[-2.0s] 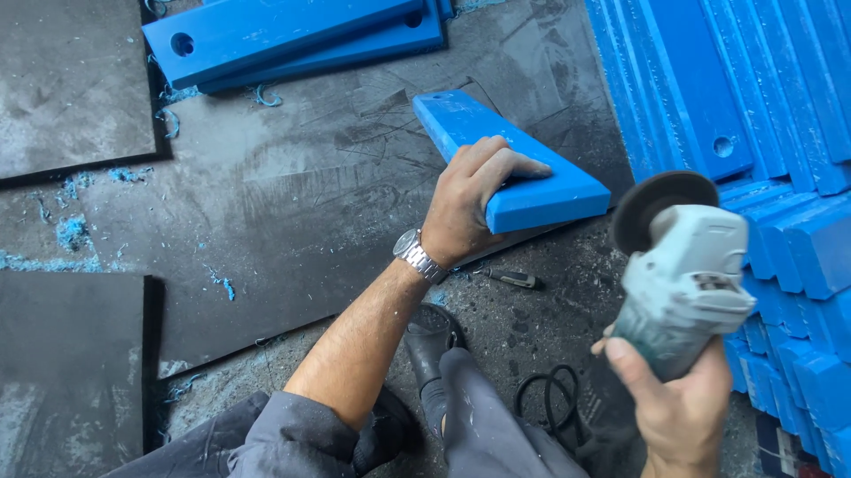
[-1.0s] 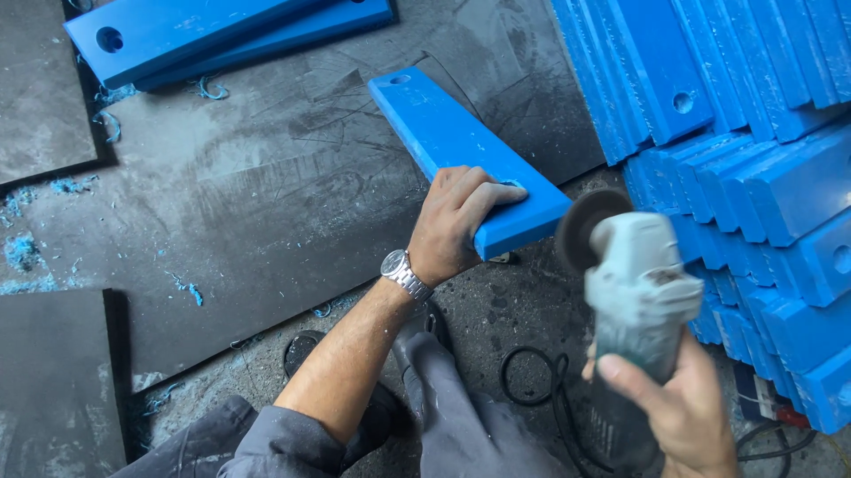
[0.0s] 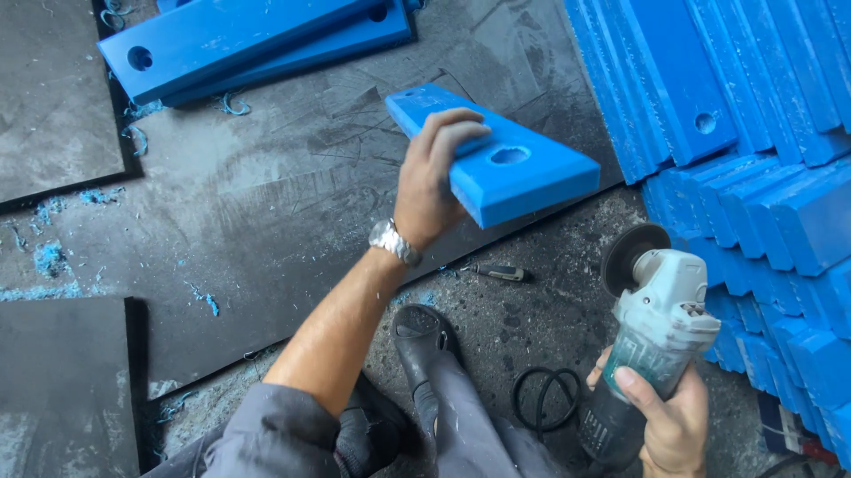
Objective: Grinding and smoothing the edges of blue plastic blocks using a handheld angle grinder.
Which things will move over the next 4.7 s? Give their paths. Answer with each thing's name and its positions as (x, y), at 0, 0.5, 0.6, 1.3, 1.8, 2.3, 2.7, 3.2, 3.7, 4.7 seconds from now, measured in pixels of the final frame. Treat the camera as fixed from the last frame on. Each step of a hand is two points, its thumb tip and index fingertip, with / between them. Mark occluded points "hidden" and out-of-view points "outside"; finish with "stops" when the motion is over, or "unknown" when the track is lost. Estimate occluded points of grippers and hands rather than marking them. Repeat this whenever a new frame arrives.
blue plastic block with two holes: (489, 150) (393, 199) (398, 213) (401, 229) (410, 230) (409, 233) (410, 233) (410, 234) (431, 232) (451, 218)
angle grinder: (649, 343) (641, 312) (628, 303) (573, 225) (572, 217) (535, 229) (540, 224) (486, 240) (581, 244) (498, 251)
left hand: (491, 172)/(480, 126) (429, 193)/(435, 157) (436, 198)/(439, 173) (368, 243)/(367, 227) (371, 252)/(363, 237) (366, 253)/(363, 238) (362, 255)/(363, 240) (361, 256)/(361, 240) (381, 250)/(385, 241) (358, 262)/(360, 249)
right hand: (623, 375)/(621, 343) (629, 334)/(620, 311) (613, 321)/(608, 298) (552, 240)/(571, 223) (550, 230)/(570, 210) (513, 247)/(542, 224) (517, 243)/(544, 223) (475, 267)/(501, 243) (567, 253)/(574, 241) (475, 277)/(499, 251)

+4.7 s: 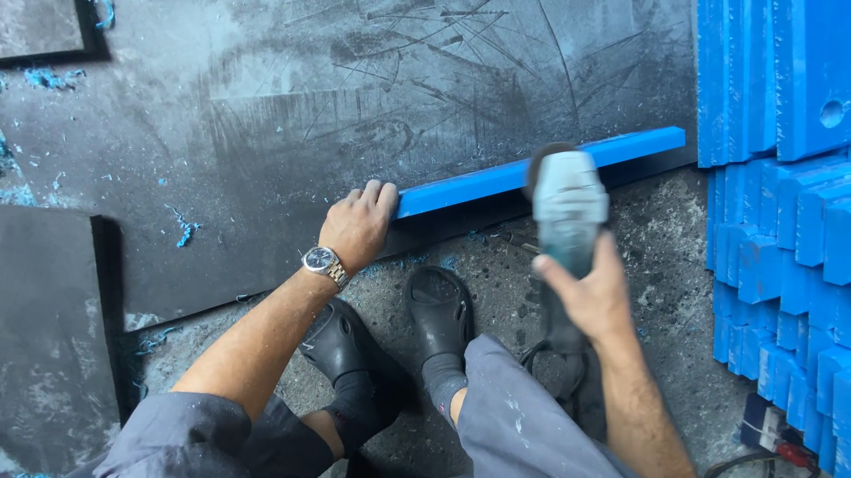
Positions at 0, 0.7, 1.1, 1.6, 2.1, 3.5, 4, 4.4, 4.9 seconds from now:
blue plastic block with two holes: (512, 177) (507, 180) (522, 173) (521, 178) (523, 176) (533, 171) (519, 176) (476, 176) (470, 181)
angle grinder: (568, 239) (546, 250) (451, 256) (428, 266) (497, 251) (622, 243) (577, 248) (663, 224) (609, 239)
left hand: (383, 210)/(387, 194) (365, 224)/(368, 196) (377, 221)/(374, 191) (379, 223)/(375, 191) (380, 222)/(377, 191) (399, 221)/(395, 191) (393, 209)/(394, 191) (360, 218)/(357, 196) (349, 229)/(354, 192)
right hand: (533, 267)/(566, 235) (517, 271)/(547, 240) (437, 300)/(465, 244) (423, 308)/(448, 245) (477, 285)/(507, 244) (600, 264)/(618, 234) (566, 273)/(575, 235) (648, 240)/(657, 218) (585, 265)/(593, 234)

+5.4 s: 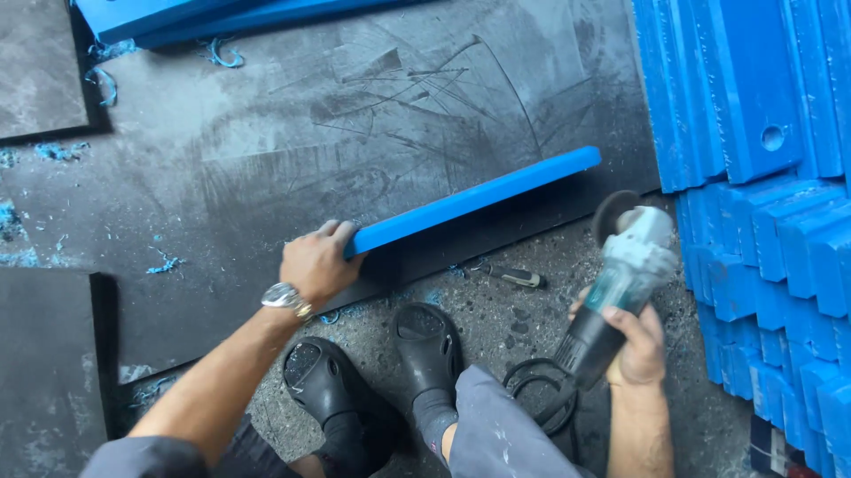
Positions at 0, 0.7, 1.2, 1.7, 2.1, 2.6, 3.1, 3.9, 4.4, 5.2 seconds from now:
blue plastic block with two holes: (468, 202) (466, 146) (570, 260) (682, 288) (695, 297) (687, 296) (659, 275) (647, 279) (657, 282) (678, 279)
angle grinder: (620, 285) (570, 281) (697, 358) (840, 465) (824, 456) (815, 467) (733, 433) outside outside (779, 466)
left hand: (364, 251)/(351, 237) (357, 223)/(335, 202) (582, 293)/(589, 214) (649, 308)/(725, 286) (662, 333)/(735, 311) (673, 342)/(740, 316) (667, 345)/(723, 306) (640, 335)/(728, 322) (649, 346)/(737, 329) (671, 338)/(777, 332)
right hand: (611, 308)/(600, 281) (562, 305)/(553, 282) (649, 388)/(674, 334) outside/(809, 426) outside/(791, 418) outside/(791, 422) outside/(735, 403) outside/(801, 435) outside/(812, 438) outside/(762, 433)

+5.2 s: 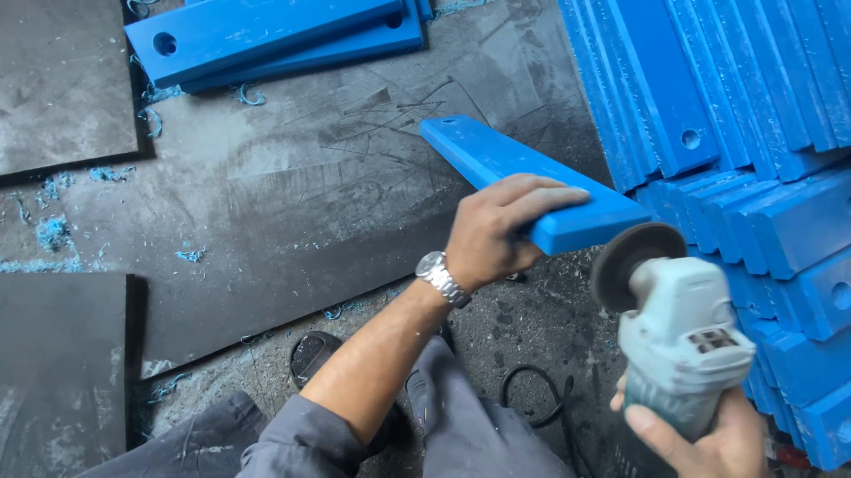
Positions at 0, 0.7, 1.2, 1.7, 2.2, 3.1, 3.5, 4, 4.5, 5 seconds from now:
blue plastic block with two holes: (525, 175) (505, 182) (334, 191) (346, 219) (351, 224) (342, 232) (380, 258) (385, 243) (385, 250) (386, 253)
angle grinder: (675, 352) (685, 342) (580, 317) (581, 301) (585, 304) (573, 298) (571, 314) stops
small hand deburring tool: (492, 272) (492, 272) (492, 272) (492, 272) (492, 272) (492, 272) (477, 272) (475, 286) (473, 210) (484, 210)
left hand: (543, 228)/(577, 189) (517, 245)/(536, 203) (194, 224)/(222, 174) (258, 279)/(243, 255) (262, 284)/(252, 251) (256, 290)/(249, 279) (284, 279)/(268, 263) (388, 280)/(375, 222) (388, 281)/(372, 226) (389, 287)/(375, 229)
right hand: (642, 410)/(669, 339) (667, 368)/(671, 335) (566, 339)/(580, 302) (558, 328)/(597, 296) (565, 332)/(598, 299) (546, 324)/(576, 297) (480, 294)/(487, 271) (479, 304)/(485, 288) (495, 224)/(493, 218) (494, 223)/(511, 225)

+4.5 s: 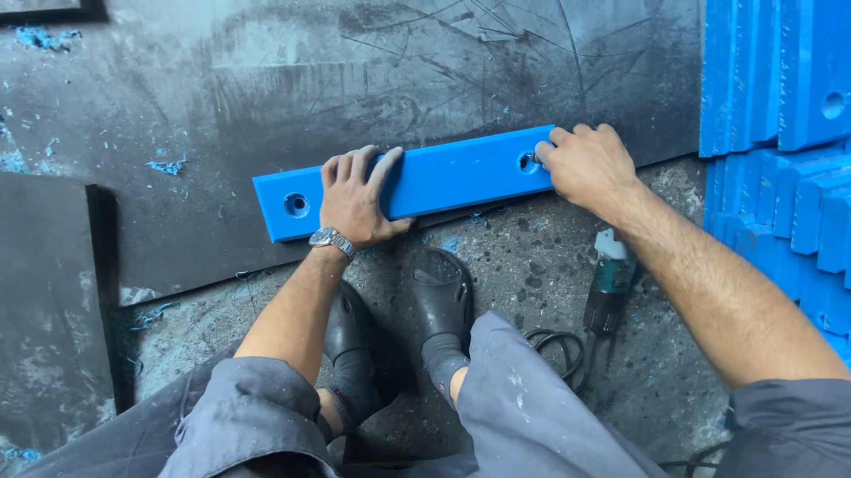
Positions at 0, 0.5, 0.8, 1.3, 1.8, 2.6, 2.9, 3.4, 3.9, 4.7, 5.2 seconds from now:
blue plastic block with two holes: (410, 182) (412, 185) (410, 187) (415, 185) (432, 191) (517, 155) (517, 155) (523, 147) (533, 143) (523, 147) (532, 162)
small hand deburring tool: (545, 158) (559, 157) (540, 179) (545, 150) (586, 213) (423, 180) (416, 169) (438, 187) (427, 165) (468, 244) (505, 241)
left hand: (409, 222)/(398, 148) (408, 227)/(399, 152) (408, 226)/(402, 153) (409, 228)/(401, 155) (400, 232)/(397, 156) (401, 231)/(369, 156) (402, 227)/(372, 156) (412, 219)/(379, 150) (414, 215)/(384, 144) (365, 131)/(364, 130) (416, 243)/(411, 165)
right hand: (556, 167)/(555, 158) (554, 164)/(572, 168) (538, 193)/(555, 202) (552, 151)/(565, 139) (589, 203)/(577, 203) (432, 192)/(430, 178) (424, 176)/(429, 166) (441, 195)/(459, 197) (435, 157)/(442, 140) (471, 240)/(464, 247) (491, 227)/(490, 238)

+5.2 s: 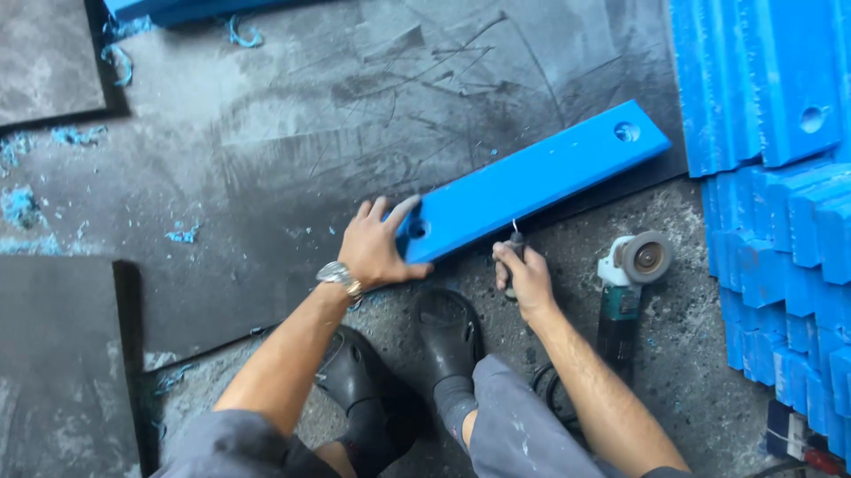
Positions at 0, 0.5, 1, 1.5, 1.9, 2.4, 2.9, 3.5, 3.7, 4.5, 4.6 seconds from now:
blue plastic block with two holes: (532, 182) (500, 172) (464, 236) (408, 213) outside outside outside outside outside hidden hidden
small hand deburring tool: (513, 260) (523, 268) (527, 268) (504, 286) (457, 304) (470, 333) (766, 108) (757, 92) (739, 186) (496, 227) (493, 195)
blue plastic block with two holes: (798, 64) (798, 64) (798, 64) (798, 64) (798, 64) (798, 64) outside outside (705, 52) (326, 247) (338, 214)
left hand: (426, 270)/(415, 196) (386, 257)/(393, 226) (347, 308)/(363, 235) (406, 274)/(414, 187) outside (434, 248)/(425, 233) (457, 256)/(448, 240) (459, 259)/(453, 247) (456, 256)/(452, 247) (300, 251)/(283, 248) (315, 252)/(292, 240)
right hand: (498, 248)/(499, 259) (524, 240)/(503, 249) (513, 239)/(517, 246) (486, 267)/(473, 266) (434, 306)/(425, 301) (447, 335)/(447, 338) (733, 127)/(789, 108) (688, 119)/(733, 91) (687, 203)/(687, 160) (505, 241)/(471, 205) (507, 205)/(483, 182)

